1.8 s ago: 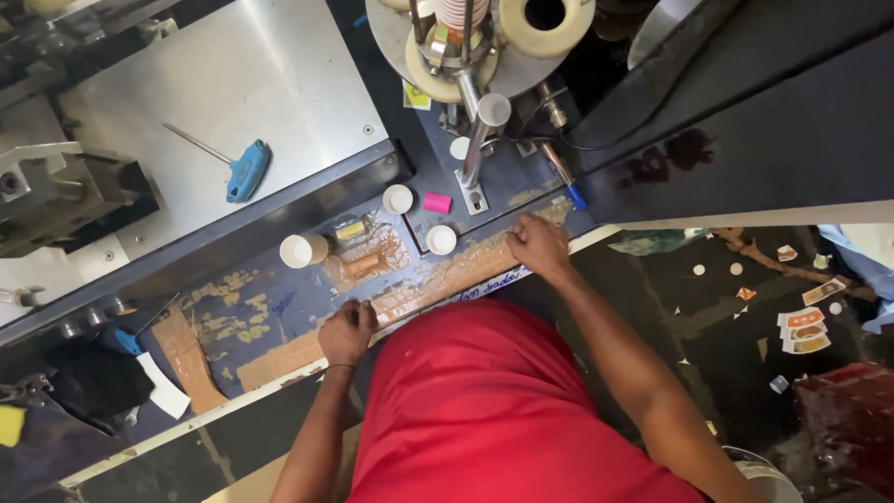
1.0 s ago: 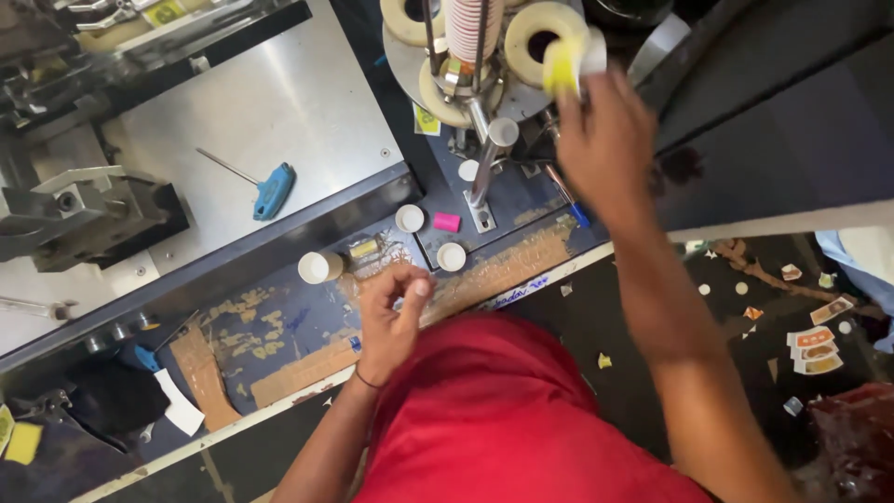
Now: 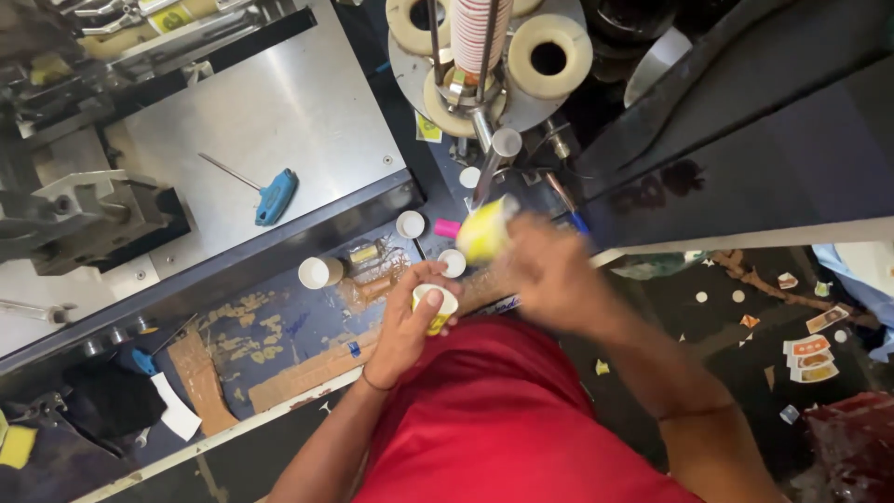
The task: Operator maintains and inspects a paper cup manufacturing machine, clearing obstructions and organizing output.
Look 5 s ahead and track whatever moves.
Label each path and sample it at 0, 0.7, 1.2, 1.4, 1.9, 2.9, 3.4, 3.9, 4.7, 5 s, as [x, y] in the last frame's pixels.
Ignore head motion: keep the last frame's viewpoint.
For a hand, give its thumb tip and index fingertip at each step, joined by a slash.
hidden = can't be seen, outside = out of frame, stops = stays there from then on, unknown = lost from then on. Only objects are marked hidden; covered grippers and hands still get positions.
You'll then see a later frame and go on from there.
yellow paper cup: hidden hidden hidden [537, 39] [445, 280] hidden hidden hidden hidden hidden
left hand: [436, 294]/[443, 272] [426, 292]/[434, 289] [446, 291]/[453, 284] [427, 284]/[437, 292] [437, 286]/[447, 261] [448, 296]/[455, 268] [427, 288]/[442, 285] [443, 296]/[450, 281] [445, 289]/[448, 257] [440, 289]/[450, 281]
right hand: [502, 252]/[510, 238] [549, 65]/[559, 62] [474, 294]/[471, 279] [533, 81]/[535, 65] [464, 303]/[462, 283] [460, 312]/[461, 298] [543, 68]/[545, 50] [459, 311]/[456, 293] [462, 304]/[458, 287] [519, 175]/[517, 159]

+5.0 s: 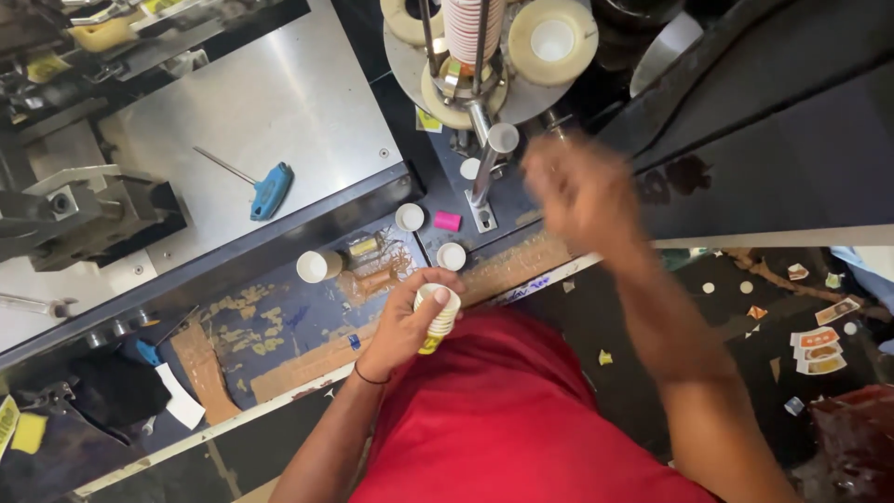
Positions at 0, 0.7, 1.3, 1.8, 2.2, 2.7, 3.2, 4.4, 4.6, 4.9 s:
stack of yellow paper cups: [434, 316] [444, 319] [340, 392] [168, 497] [133, 446] [89, 454] [68, 474] [96, 448] [88, 448] [98, 439]
yellow paper cup: hidden hidden hidden hidden [57, 438] [74, 380] [161, 258] [91, 291] [91, 291] hidden
yellow paper cup: hidden hidden hidden hidden hidden hidden hidden [78, 299] [69, 299] [57, 298]
left hand: [446, 294]/[456, 285] [450, 302]/[455, 268] [297, 387]/[341, 351] outside/[212, 455] [96, 452]/[159, 412] [43, 470]/[119, 422] [15, 482]/[89, 441] [52, 452]/[114, 414] [39, 453]/[109, 414] [55, 440]/[114, 413]
right hand: [529, 181]/[526, 164] [469, 312]/[464, 284] [344, 430]/[332, 375] outside/[144, 460] [81, 463]/[97, 400] [114, 380]/[111, 344] [186, 262]/[167, 235] [103, 311]/[111, 275] unknown

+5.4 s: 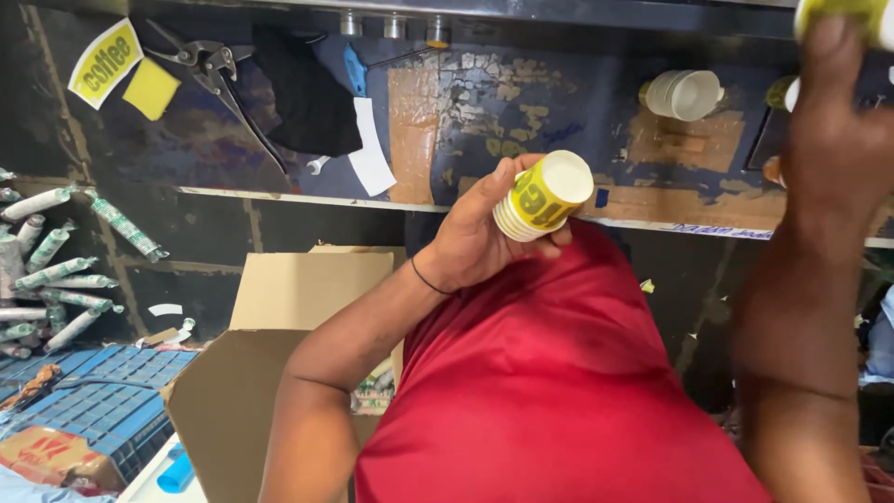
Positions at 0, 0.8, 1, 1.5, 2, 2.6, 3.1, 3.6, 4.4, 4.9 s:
yellow paper cup: hidden hidden hidden hidden hidden [777, 92] [729, 122] [867, 21] hidden hidden
left hand: [499, 163]/[558, 166] [524, 200]/[556, 167] [527, 200]/[557, 167] [500, 173]/[554, 169] [507, 165]/[566, 183] [502, 204]/[544, 168] [500, 196]/[547, 174] [502, 186]/[558, 180] [489, 180]/[551, 180] [514, 190]/[562, 174]
right hand: [820, 68]/[853, 28] [626, 178]/[699, 90] [606, 219]/[646, 133] [781, 153]/[811, 105] [550, 230]/[578, 155] [678, 133]/[756, 82] [679, 127]/[759, 67] [805, 55]/[847, 32] [753, 18]/[800, 3] [552, 226]/[587, 155]

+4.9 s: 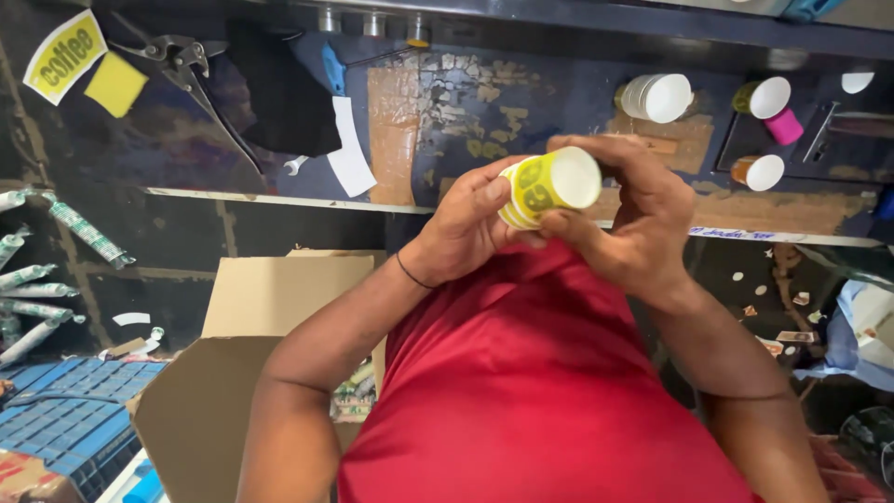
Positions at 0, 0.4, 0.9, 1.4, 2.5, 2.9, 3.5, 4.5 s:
stack of yellow paper cups: [542, 189] [528, 189] [529, 188] [522, 183] [509, 204] [511, 224] [509, 218] [518, 195]
yellow paper cup: hidden [626, 195] [835, 23] hidden hidden hidden hidden hidden
yellow paper cup: hidden hidden hidden hidden [597, 201] [612, 199] [622, 192] [628, 188]
left hand: [500, 175]/[550, 159] [487, 176]/[540, 165] [482, 171]/[543, 163] [476, 160]/[544, 174] [481, 202]/[517, 176] [507, 269]/[497, 188] [502, 250]/[517, 178] [528, 239]/[509, 159]
right hand: [540, 213]/[576, 138] [566, 195]/[647, 156] [802, 58]/[836, 27] [775, 7]/[791, 0] [548, 226]/[610, 150] [602, 235]/[624, 164] [630, 227]/[627, 153] [633, 224]/[639, 153]

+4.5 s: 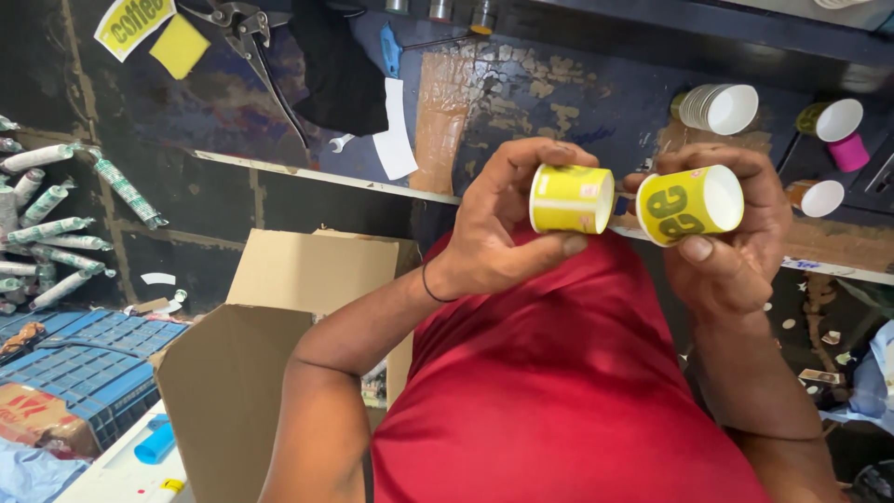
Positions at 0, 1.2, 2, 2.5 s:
stack of yellow paper cups: [571, 198] [576, 195] [648, 200] [670, 220]
yellow paper cup: [690, 204] outside hidden hidden
left hand: [575, 246]/[567, 160] [562, 196]/[595, 157] [615, 173]/[662, 190] [638, 239]/[657, 174]
right hand: [691, 242]/[707, 168] [845, 21]/outside [641, 222]/[666, 158] [626, 218]/[708, 182]

